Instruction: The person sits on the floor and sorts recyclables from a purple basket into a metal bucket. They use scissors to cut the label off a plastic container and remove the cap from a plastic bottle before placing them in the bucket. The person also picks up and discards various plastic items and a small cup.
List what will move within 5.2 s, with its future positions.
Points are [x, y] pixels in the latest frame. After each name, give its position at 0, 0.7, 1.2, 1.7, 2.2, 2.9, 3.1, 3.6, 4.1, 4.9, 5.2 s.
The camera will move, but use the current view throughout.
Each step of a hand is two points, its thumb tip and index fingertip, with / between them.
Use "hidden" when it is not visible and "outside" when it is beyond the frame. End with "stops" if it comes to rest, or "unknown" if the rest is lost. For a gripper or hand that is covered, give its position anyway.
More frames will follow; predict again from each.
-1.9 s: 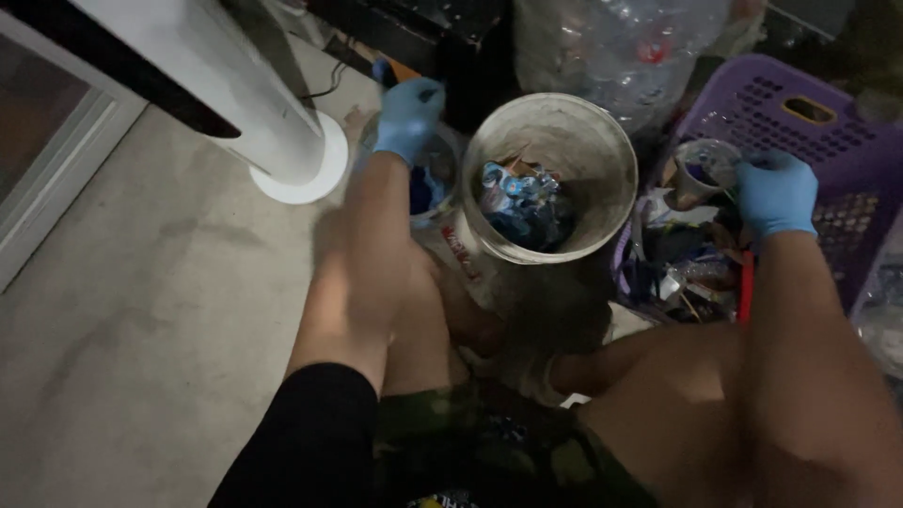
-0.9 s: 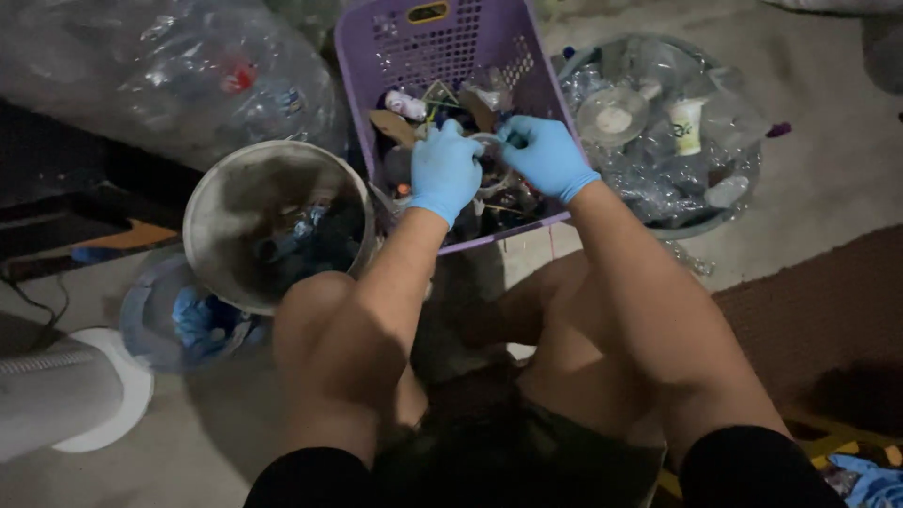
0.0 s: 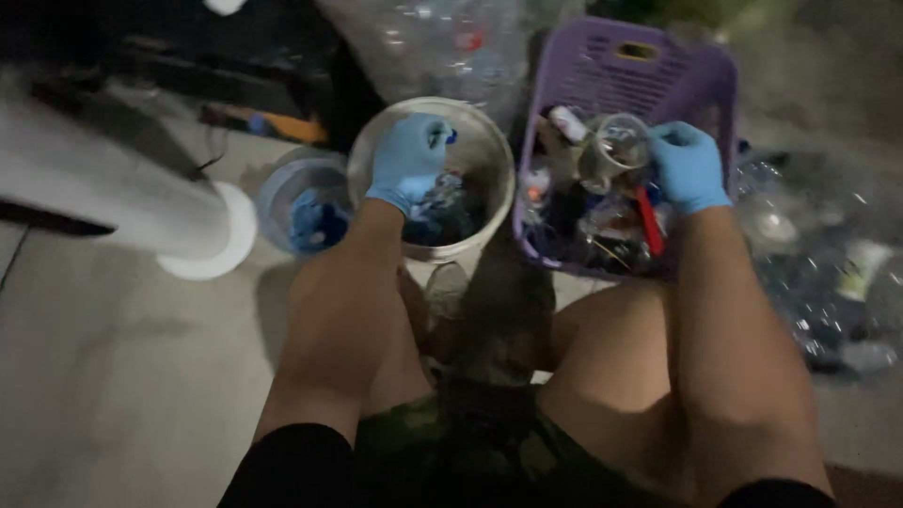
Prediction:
small clear plastic cup: [618, 145] [566, 131] [583, 155] [639, 200] [642, 220] [627, 191] [612, 173] [571, 157] [562, 162] [640, 212] [657, 222]
blue bottle cap: hidden hidden hidden hidden hidden [562, 149] [456, 137] hidden hidden hidden hidden
left hand: [446, 134]/[445, 142] [309, 180]/[308, 187] [458, 129]/[452, 124] [621, 209]/[624, 197] [618, 207]/[609, 211] [555, 142]/[546, 145] [448, 133]/[435, 146] [315, 168]/[314, 169] [348, 142]/[349, 141] [631, 227]/[626, 210] [646, 218]/[645, 215]
right hand: [647, 142]/[649, 139] [594, 121]/[591, 120] [610, 150]/[605, 142] [656, 200]/[657, 187] [657, 219]/[661, 213] [652, 190]/[652, 183] [641, 172]/[636, 163] [601, 147]/[592, 139] [593, 152]/[586, 142] [658, 214]/[661, 205] [677, 223]/[680, 212]

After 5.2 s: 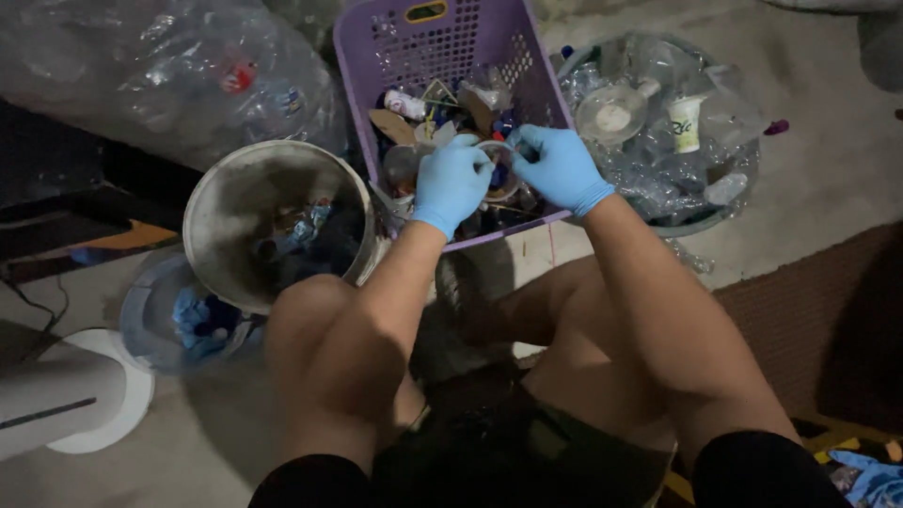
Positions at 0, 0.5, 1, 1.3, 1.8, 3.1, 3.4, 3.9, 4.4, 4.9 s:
small clear plastic cup: [497, 169] [478, 165] [413, 170] [388, 171] [402, 172] [449, 171] [418, 168] [395, 173] [401, 171] [452, 174]
blue bottle cap: [498, 175] [479, 171] [414, 181] [388, 181] hidden [331, 151] [206, 204] hidden hidden hidden
blue bottle cap: hidden hidden hidden hidden hidden [452, 181] [421, 179] [404, 177] [404, 179] hidden
left hand: [490, 168]/[488, 165] [460, 147]/[460, 146] [267, 190]/[275, 200] [266, 208]/[259, 213] [398, 183]/[390, 177] [330, 152]/[330, 144] [200, 211]/[183, 201] [149, 302]/[154, 306] [203, 216]/[189, 205] [448, 185]/[440, 173]
right hand: [513, 162]/[511, 152] [498, 158]/[497, 147] [434, 156]/[428, 146] [411, 154]/[403, 147] [417, 164]/[415, 153] [464, 162]/[463, 151] [436, 149]/[434, 141] [405, 149]/[403, 141] [421, 150]/[409, 137] [464, 163]/[465, 150]

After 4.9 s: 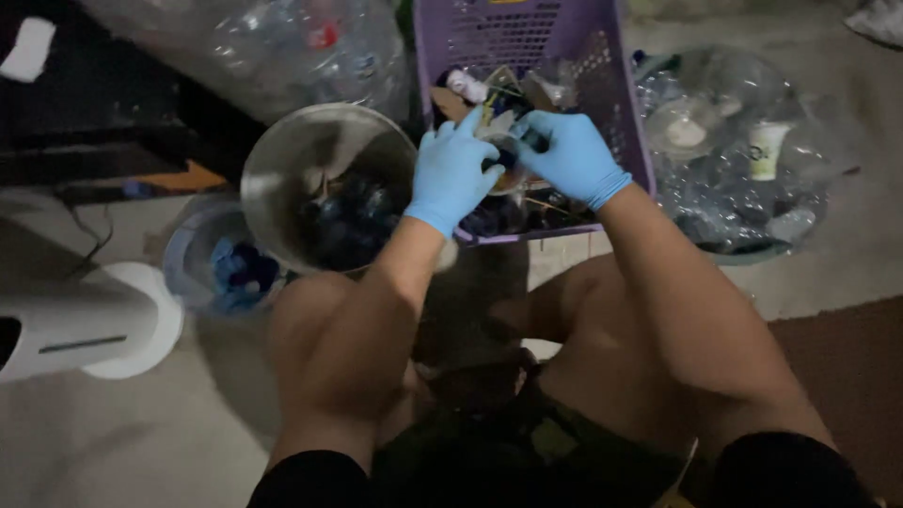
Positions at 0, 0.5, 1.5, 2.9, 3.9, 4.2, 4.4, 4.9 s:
small clear plastic cup: [506, 161] [532, 169] [522, 170] [521, 163] [507, 99] [438, 103] [421, 112] [412, 128]
blue bottle cap: hidden hidden hidden hidden [377, 134] [232, 218] hidden hidden
left hand: [499, 172]/[493, 159] [523, 183]/[518, 169] [525, 181]/[516, 172] [518, 167]/[515, 155] [389, 150]/[378, 127] [245, 226]/[231, 213] [217, 257]/[203, 240] [230, 205]/[217, 196]
right hand: [521, 150]/[524, 138] [549, 165]/[552, 156] [539, 168]/[542, 158] [523, 194]/[518, 137] [508, 149]/[515, 94] [442, 154]/[446, 96] [436, 160]/[423, 105] [431, 170]/[419, 113]

